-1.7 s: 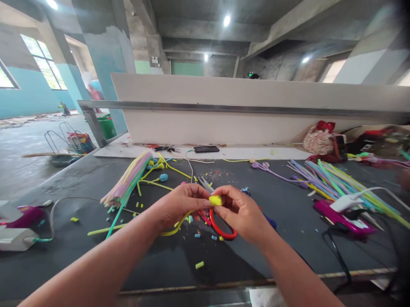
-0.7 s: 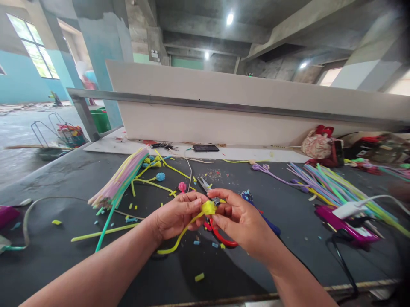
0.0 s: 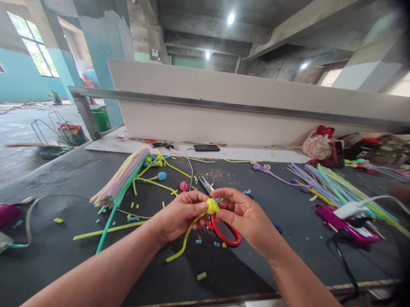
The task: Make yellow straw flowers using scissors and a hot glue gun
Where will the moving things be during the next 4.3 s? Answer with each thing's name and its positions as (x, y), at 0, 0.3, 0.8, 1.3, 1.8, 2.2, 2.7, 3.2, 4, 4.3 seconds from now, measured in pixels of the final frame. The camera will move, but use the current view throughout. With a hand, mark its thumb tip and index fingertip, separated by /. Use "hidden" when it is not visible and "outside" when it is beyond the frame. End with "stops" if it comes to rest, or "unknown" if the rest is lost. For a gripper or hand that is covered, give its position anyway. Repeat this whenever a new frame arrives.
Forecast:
left hand: (210, 205)/(209, 206) (206, 198)/(210, 206) (208, 200)/(213, 212) (208, 199)/(211, 211) (211, 202)/(212, 216) (216, 210)/(211, 219) (215, 213)/(211, 220) (213, 213)/(215, 217) (210, 215)/(215, 214) (213, 216)/(217, 215)
right hand: (214, 210)/(213, 197) (214, 208)/(214, 199) (218, 205)/(218, 207) (221, 207)/(220, 210) (220, 208)/(219, 212) (218, 208)/(217, 206) (215, 211)/(212, 210) (221, 210)/(214, 200) (216, 215)/(210, 203) (216, 213)/(209, 202)

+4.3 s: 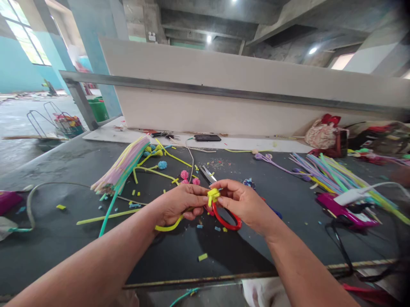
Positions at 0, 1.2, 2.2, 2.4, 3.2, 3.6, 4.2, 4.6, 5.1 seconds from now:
yellow pipe-cleaner flower with stem: (213, 196) (213, 192) (204, 181) (200, 175) stops
blue hot glue gun: (252, 187) (252, 187) (252, 187) (252, 187) (250, 191) (248, 194) (241, 195) (237, 196) (237, 196)
left hand: (216, 201)/(219, 201) (212, 193)/(209, 195) (203, 183)/(199, 190) (200, 180)/(192, 185) (199, 178)/(195, 183) (199, 178)/(195, 183) (199, 177)/(193, 184) stops
right hand: (218, 200)/(211, 189) (214, 196)/(214, 190) (283, 177)/(283, 171) (279, 187)/(280, 181) unknown

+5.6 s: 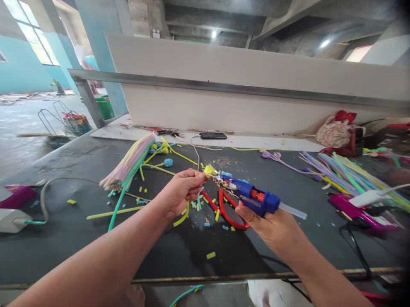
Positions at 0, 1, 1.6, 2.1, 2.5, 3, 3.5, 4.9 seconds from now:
yellow pipe-cleaner flower with stem: (209, 171) (207, 170) (211, 173) (200, 161) (208, 171) (214, 177) (220, 188) (220, 193)
blue hot glue gun: (252, 195) (257, 195) (266, 189) (272, 200) (273, 207) stops
short yellow pipe-cleaner scrap: (217, 216) (217, 216) (217, 216) (217, 216) (215, 217) (225, 198) (224, 196) hidden
left hand: (209, 176)/(201, 181) (207, 175)/(202, 181) (209, 177)/(207, 183) (198, 166)/(198, 172) (205, 175)/(203, 182) (210, 181)/(205, 187) (217, 187)/(205, 195) (214, 202)/(208, 204)
right hand: (235, 204)/(232, 201) (241, 203)/(235, 200) (264, 199)/(267, 190) (278, 202)/(276, 191) (219, 217)/(214, 218) (232, 196)/(228, 199) (229, 193)/(232, 201) (231, 195)/(232, 203)

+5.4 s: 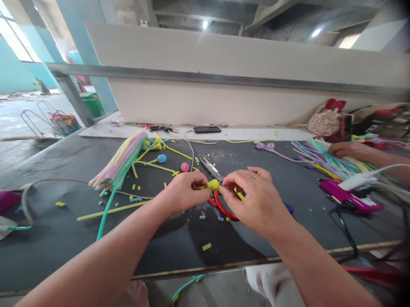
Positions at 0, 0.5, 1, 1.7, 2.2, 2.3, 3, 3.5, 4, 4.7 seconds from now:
yellow pipe-cleaner flower with stem: (213, 184) (204, 173) (189, 155) (168, 138) (179, 145) (181, 145) (201, 165) (206, 170) (200, 164) (207, 172)
left hand: (206, 192)/(203, 195) (205, 177)/(197, 182) (190, 160)/(185, 166) (170, 144)/(174, 149) (180, 150)/(181, 156) (181, 151)/(181, 158) (200, 172)/(199, 178) (207, 175)/(197, 182) (202, 170)/(199, 177) (208, 178)/(198, 185)
right hand: (225, 188)/(226, 191) (223, 187)/(221, 188) (202, 192)/(196, 193) (183, 193)/(181, 196) unknown

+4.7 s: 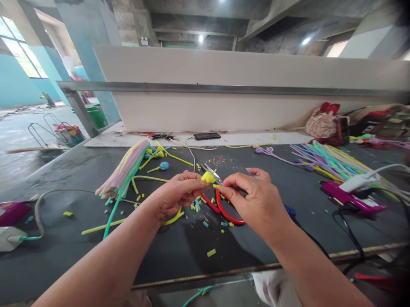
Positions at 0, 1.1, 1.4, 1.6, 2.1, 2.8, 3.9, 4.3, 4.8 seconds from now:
yellow pipe-cleaner flower with stem: (208, 178) (211, 185) (210, 182) (210, 182) (210, 186) (211, 190) (214, 192) stops
left hand: (209, 184)/(200, 191) (212, 190)/(203, 197) (210, 188)/(201, 194) (209, 187)/(201, 195) (210, 191)/(202, 196) (211, 195)/(204, 202) (212, 199)/(203, 205) (212, 196)/(207, 205) (216, 196)/(207, 207)
right hand: (223, 184)/(226, 192) (219, 187)/(222, 196) (217, 186)/(223, 180) (221, 185)/(221, 184) (221, 188)/(221, 195) (222, 194)/(211, 184) (219, 194)/(214, 193) (220, 196)/(214, 185) (221, 197)/(216, 191)

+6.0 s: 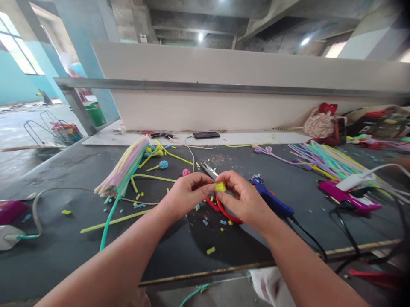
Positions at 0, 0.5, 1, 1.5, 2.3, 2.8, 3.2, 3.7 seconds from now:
yellow pipe-cleaner flower with stem: (220, 187) (218, 188) (218, 187) (209, 183) (209, 194) (212, 192) stops
left hand: (215, 188)/(214, 188) (212, 191)/(212, 197) (212, 195)/(221, 187) (211, 186)/(207, 197) (211, 199)/(205, 208) (213, 201)/(206, 195) (210, 199)/(208, 203) (210, 199)/(209, 200)
right hand: (216, 193)/(217, 185) (215, 193)/(217, 188) (218, 191)/(218, 176) (225, 187)/(221, 171) (213, 197)/(209, 194) (212, 192)/(213, 190) (210, 194)/(212, 192) (210, 197)/(211, 191)

